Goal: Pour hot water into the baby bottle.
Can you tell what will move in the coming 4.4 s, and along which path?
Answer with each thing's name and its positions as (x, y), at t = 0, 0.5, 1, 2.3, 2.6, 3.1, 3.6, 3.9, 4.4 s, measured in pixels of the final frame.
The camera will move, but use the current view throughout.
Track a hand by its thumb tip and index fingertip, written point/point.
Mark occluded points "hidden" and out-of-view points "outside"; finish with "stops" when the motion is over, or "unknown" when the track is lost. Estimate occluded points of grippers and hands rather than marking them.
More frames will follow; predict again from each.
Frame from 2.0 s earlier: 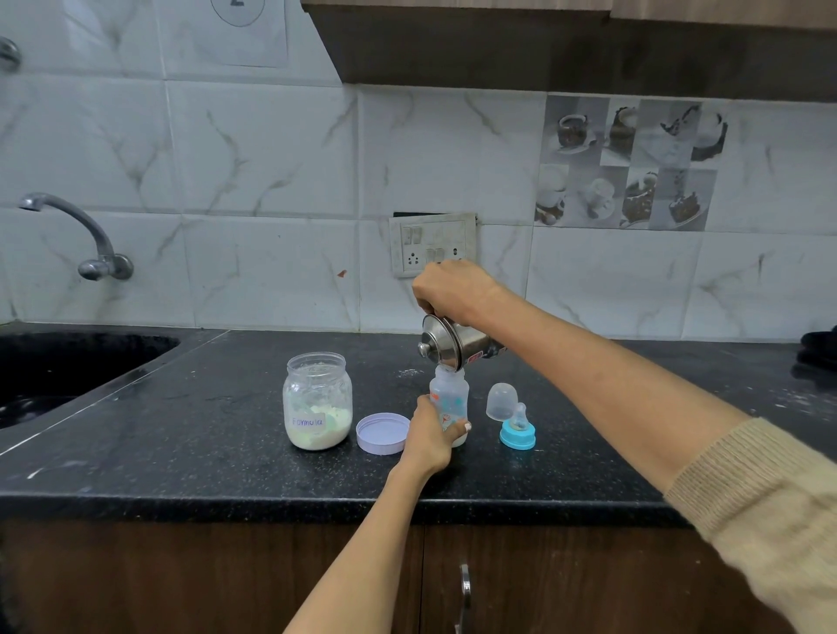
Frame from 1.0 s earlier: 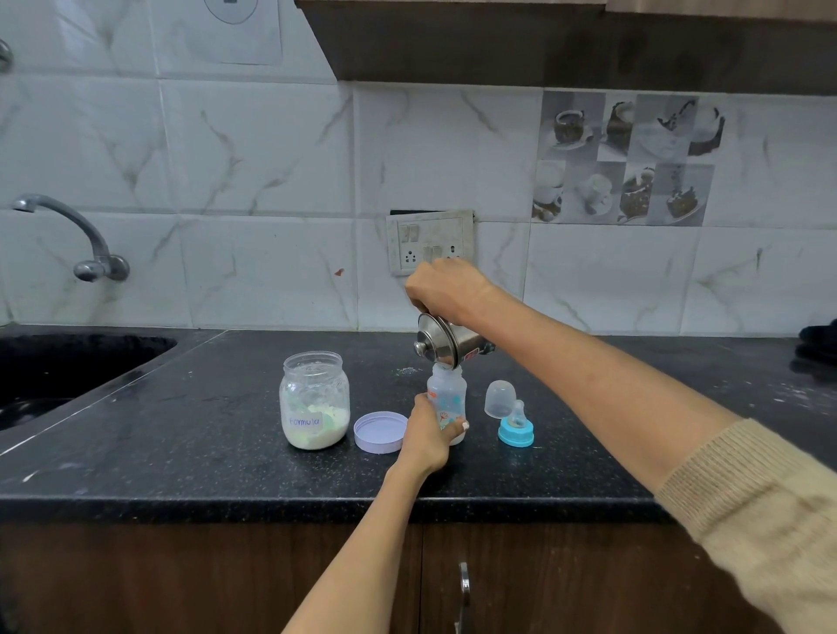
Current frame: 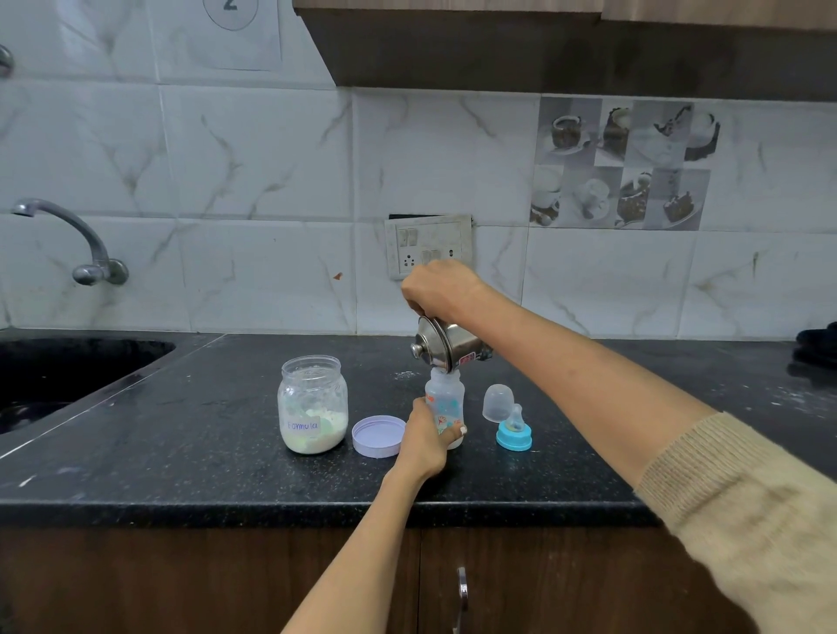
small steel kettle: (450, 341) (453, 340) (454, 340) (453, 339) (454, 339) (465, 340) (480, 346) (503, 356) (491, 347)
right hand: (441, 284)/(426, 295) (435, 282)/(422, 294) (436, 287)/(423, 296) (440, 296)/(423, 305) (438, 295)/(422, 303) (449, 296)/(435, 306) (472, 302)/(460, 307) (507, 316)/(500, 317) (512, 316)/(504, 313)

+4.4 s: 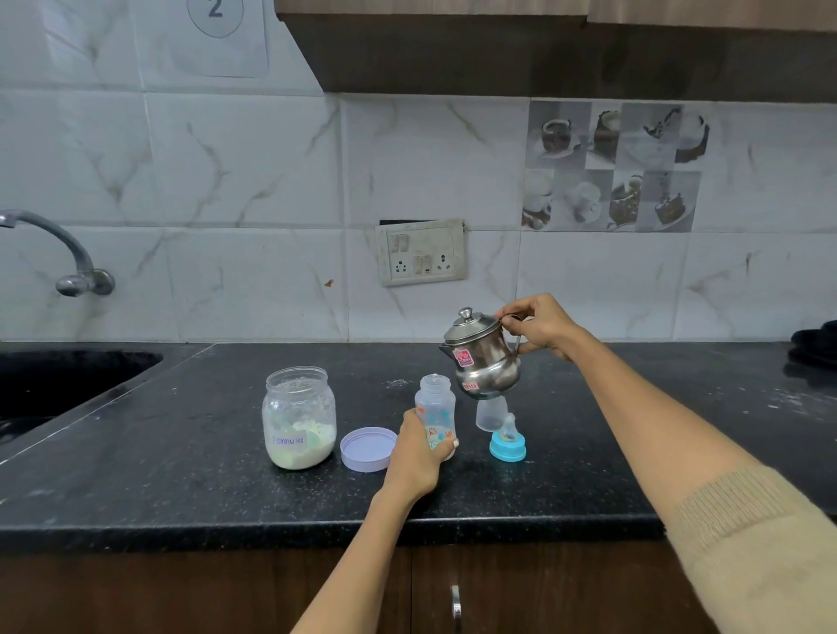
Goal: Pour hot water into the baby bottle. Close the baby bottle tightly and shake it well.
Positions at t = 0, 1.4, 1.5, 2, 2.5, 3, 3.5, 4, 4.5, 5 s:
small steel kettle: (481, 356) (420, 364) stops
blue bottle ring with nipple: (507, 443) (507, 443) (507, 443) (507, 443) (508, 447) (438, 364) (434, 384) stops
right hand: (504, 322)/(495, 319) (471, 349)/(472, 336) (483, 352)/(479, 342) (487, 417)/(485, 407) (493, 444)/(487, 430) (446, 376)/(419, 357) (434, 393)/(414, 380) (399, 366)/(445, 366) (419, 400)/(440, 381) (410, 394)/(441, 375)

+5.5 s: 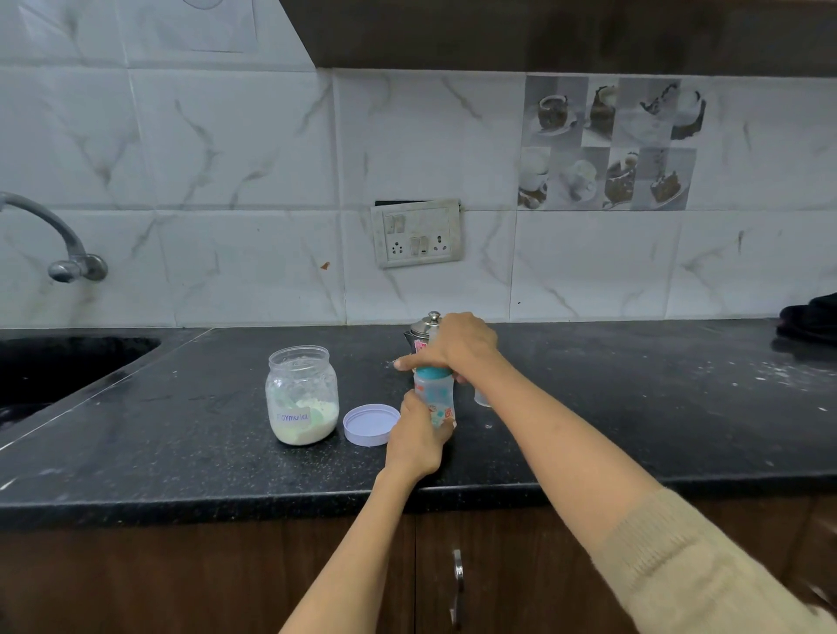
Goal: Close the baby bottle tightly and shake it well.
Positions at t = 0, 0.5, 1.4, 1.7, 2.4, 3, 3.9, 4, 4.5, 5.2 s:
baby bottle: (435, 399) (434, 398) (435, 396) (436, 396) (435, 397) (431, 391) (443, 355) (448, 365) (448, 361) (449, 386)
blue bottle ring with nipple: (433, 370) (434, 362) (435, 365) (434, 365) (433, 368) (430, 367) (456, 319) (452, 328) (460, 324) (447, 346)
clear bottle cap: (483, 396) (483, 396) (431, 333) (432, 346) (430, 347) (428, 345) (461, 295) (454, 306) (467, 301) (445, 325)
left hand: (450, 417)/(423, 393) (451, 417)/(426, 391) (451, 416)/(424, 392) (452, 416)/(425, 391) (452, 417)/(424, 392) (460, 426)/(428, 396) (469, 433)/(407, 387) (469, 432)/(408, 387) (469, 434)/(412, 391) (467, 434)/(415, 393)
right hand: (395, 360)/(442, 355) (469, 354)/(486, 360) (413, 335)/(421, 313) (415, 355)/(422, 332) (415, 360)/(427, 329) (405, 387)/(423, 328) (422, 336)/(449, 281) (423, 344)/(448, 289) (424, 349)/(448, 292) (421, 357)/(445, 301)

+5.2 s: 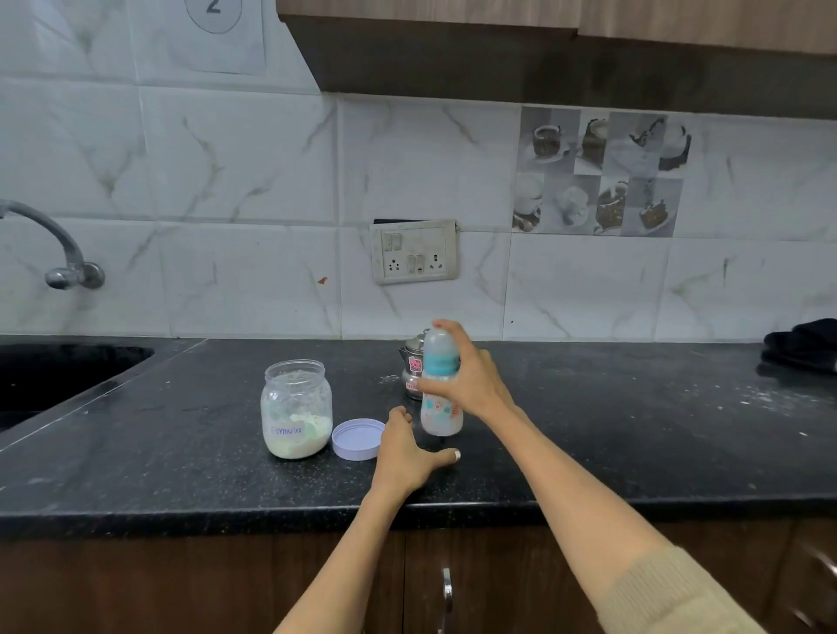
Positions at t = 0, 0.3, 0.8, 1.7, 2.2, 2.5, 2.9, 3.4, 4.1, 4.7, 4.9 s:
baby bottle: (442, 403) (439, 410) (441, 401) (433, 415) (445, 384) (444, 382) (437, 401) (441, 384) (442, 398) (437, 413) (434, 416)
blue bottle ring with nipple: (441, 363) (435, 370) (440, 362) (437, 378) (452, 343) (450, 342) (439, 360) (453, 345) (449, 359) (441, 376) (437, 380)
clear bottle cap: (439, 342) (433, 348) (439, 342) (438, 357) (454, 321) (453, 321) (440, 341) (458, 325) (453, 338) (443, 356) (439, 360)
left hand: (459, 451)/(408, 408) (459, 452)/(408, 409) (457, 451)/(407, 407) (444, 436)/(425, 416) (462, 441)/(418, 413) (459, 447)/(414, 414) (458, 449)/(418, 413) (458, 449)/(417, 416) (458, 449)/(412, 412) (454, 435)/(424, 409) (449, 437)/(428, 413)
right hand: (415, 373)/(440, 319) (411, 379)/(430, 325) (415, 376)/(437, 324) (430, 426)/(432, 399) (441, 386)/(441, 366) (442, 388)/(441, 371) (436, 399)/(434, 383) (440, 391)/(438, 374) (442, 398)/(442, 380) (433, 423)/(434, 403) (430, 428)/(431, 407)

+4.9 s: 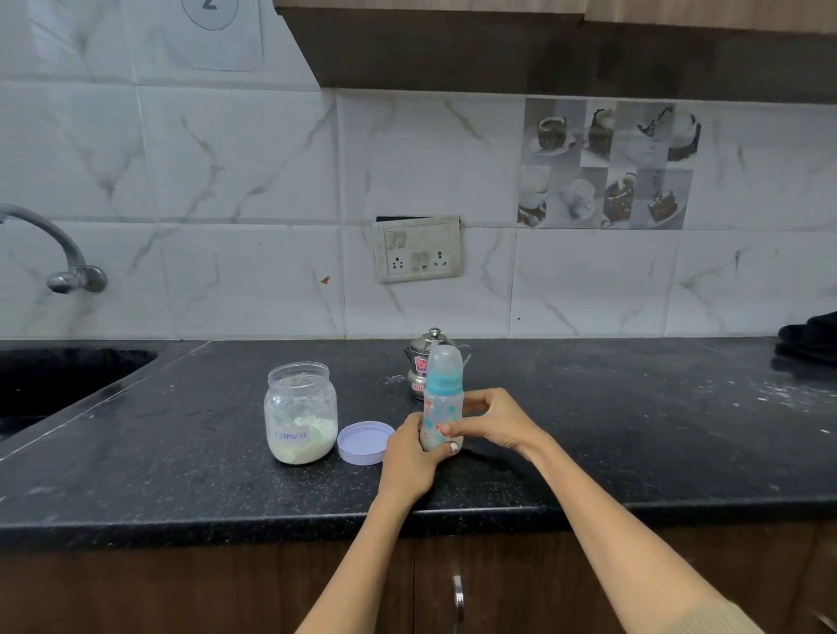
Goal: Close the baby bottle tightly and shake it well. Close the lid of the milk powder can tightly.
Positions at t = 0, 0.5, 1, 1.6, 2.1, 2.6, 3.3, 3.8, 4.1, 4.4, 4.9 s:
baby bottle: (442, 418) (446, 415) (502, 382) (501, 373) stops
blue bottle ring with nipple: (445, 382) (448, 377) (505, 351) (502, 344) stops
clear bottle cap: (446, 361) (448, 356) (507, 335) (504, 329) stops
lavender jar lid: (365, 442) (365, 442) (365, 442) (365, 442) (365, 442) (364, 439) (321, 355) (285, 375) (290, 376) (295, 374) (298, 372)
left hand: (458, 440)/(436, 415) (460, 447)/(428, 421) (459, 445)/(439, 413) (455, 447)/(435, 414) (406, 440)/(371, 401) (351, 448)/(245, 412) (333, 442)/(287, 411) (334, 443)/(283, 411) (333, 441)/(283, 409) (334, 441)/(285, 409) (333, 441)/(288, 404)
right hand: (438, 431)/(439, 409) (439, 431)/(447, 405) (499, 395)/(504, 378) (506, 387)/(522, 371) (422, 443)/(447, 406) (345, 471)/(383, 412) (335, 393)/(312, 322) (319, 377)/(259, 359) (334, 387)/(263, 364) (300, 383)/(274, 360) (324, 387)/(273, 375)

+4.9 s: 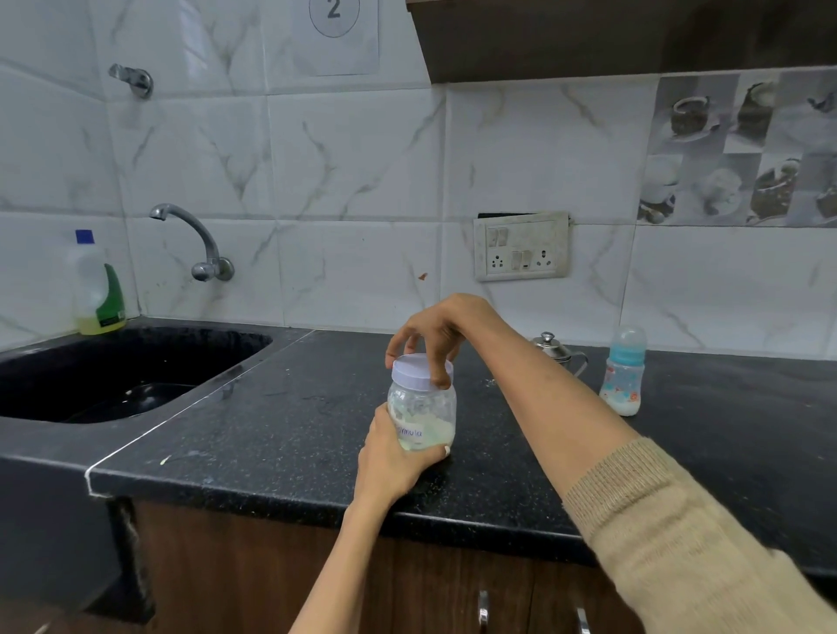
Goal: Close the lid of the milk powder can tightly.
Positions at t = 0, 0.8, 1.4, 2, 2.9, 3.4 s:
clear milk powder jar: (422, 410) (423, 410) (426, 409) (430, 409) (429, 384) (427, 365)
lavender jar lid: (420, 370) (423, 370) (419, 368) (431, 367) (431, 346) (428, 331)
left hand: (449, 443)/(403, 400) (450, 443)/(402, 401) (453, 447)/(404, 407) (416, 427)/(403, 407) (401, 395)/(406, 390) (404, 374)/(408, 373)
right hand: (444, 387)/(392, 370) (403, 393)/(430, 364) (389, 379)/(431, 364) (444, 447)/(457, 407) (441, 413)/(454, 391) (436, 391)/(447, 373)

